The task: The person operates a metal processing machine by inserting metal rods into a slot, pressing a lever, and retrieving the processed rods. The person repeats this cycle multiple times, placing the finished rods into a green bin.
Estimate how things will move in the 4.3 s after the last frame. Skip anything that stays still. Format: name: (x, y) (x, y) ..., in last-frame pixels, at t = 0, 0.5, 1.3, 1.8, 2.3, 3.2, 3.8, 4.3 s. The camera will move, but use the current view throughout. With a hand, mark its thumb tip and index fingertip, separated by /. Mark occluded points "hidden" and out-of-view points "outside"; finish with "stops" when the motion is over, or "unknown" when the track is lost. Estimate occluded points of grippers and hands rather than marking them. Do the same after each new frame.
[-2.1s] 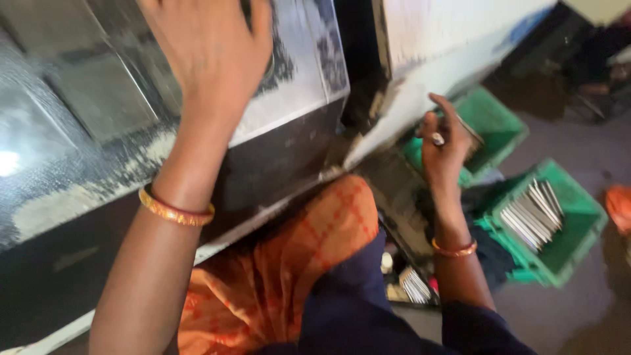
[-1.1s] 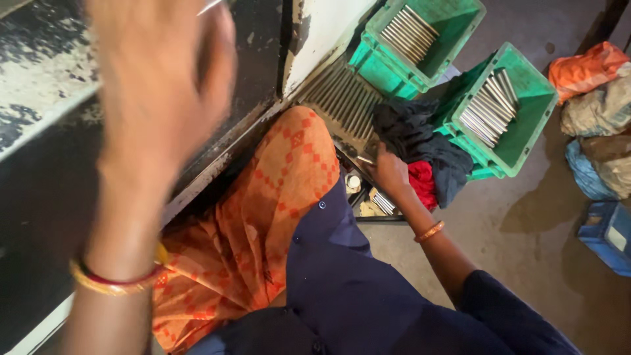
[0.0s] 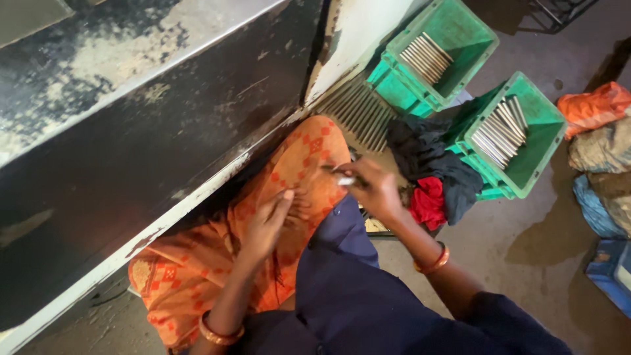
shiny machined steel rod: (353, 181) (288, 214) (270, 209) (269, 208) (268, 212) (261, 194) (250, 213) (257, 212)
small metal gauge: (340, 172) (266, 197) (241, 205) (243, 208) (245, 208) (230, 209) (224, 209) (230, 213)
left hand: (288, 193)/(304, 193) (252, 189)/(272, 193) (227, 179)/(239, 206) (227, 181)/(243, 208) (232, 183)/(250, 204) (213, 187)/(229, 206) (205, 189)/(222, 212) (212, 188)/(226, 213)
right hand: (345, 185)/(345, 168) (287, 205)/(265, 189) (261, 211)/(257, 203) (258, 213)/(254, 209) (258, 209)/(259, 222) (250, 201)/(253, 203) (240, 218)/(236, 211) (244, 220)/(242, 220)

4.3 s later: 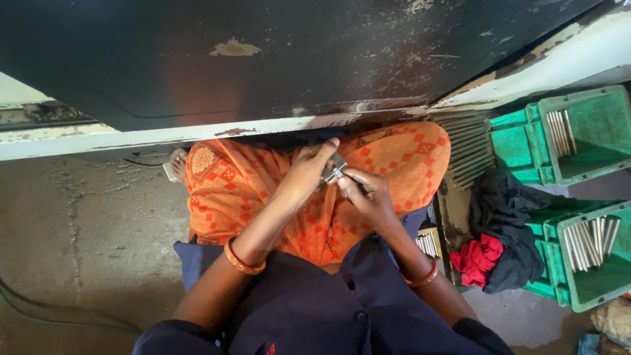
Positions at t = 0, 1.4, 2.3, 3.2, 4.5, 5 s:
shiny machined steel rod: (354, 182) (488, 142) (545, 142) hidden hidden hidden
small metal gauge: (333, 169) (296, 170) (302, 176) (298, 177) (470, 177) hidden
left hand: (333, 139)/(329, 167) (295, 146)/(293, 166) (300, 153)/(298, 174) (296, 153)/(295, 174) (303, 159)/(312, 157) (288, 151)/(298, 154)
right hand: (341, 182)/(336, 181) (487, 146)/(493, 132) (541, 137)/(544, 127) (521, 149)/(524, 143) (482, 177)/(484, 169) (476, 159)/(475, 145)

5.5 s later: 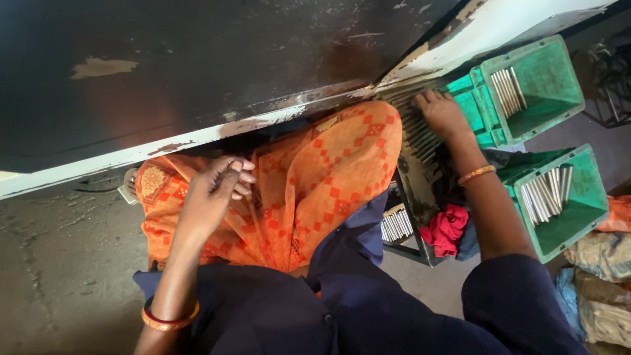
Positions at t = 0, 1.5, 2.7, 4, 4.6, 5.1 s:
dark raw metal rod: (426, 110) (296, 137) (322, 121) outside outside outside
left hand: (238, 166)/(250, 166) (269, 151)/(284, 137) (264, 161)/(276, 147) unknown
right hand: (429, 111)/(421, 100) (309, 136)/(305, 116) (348, 106)/(328, 100) outside outside outside

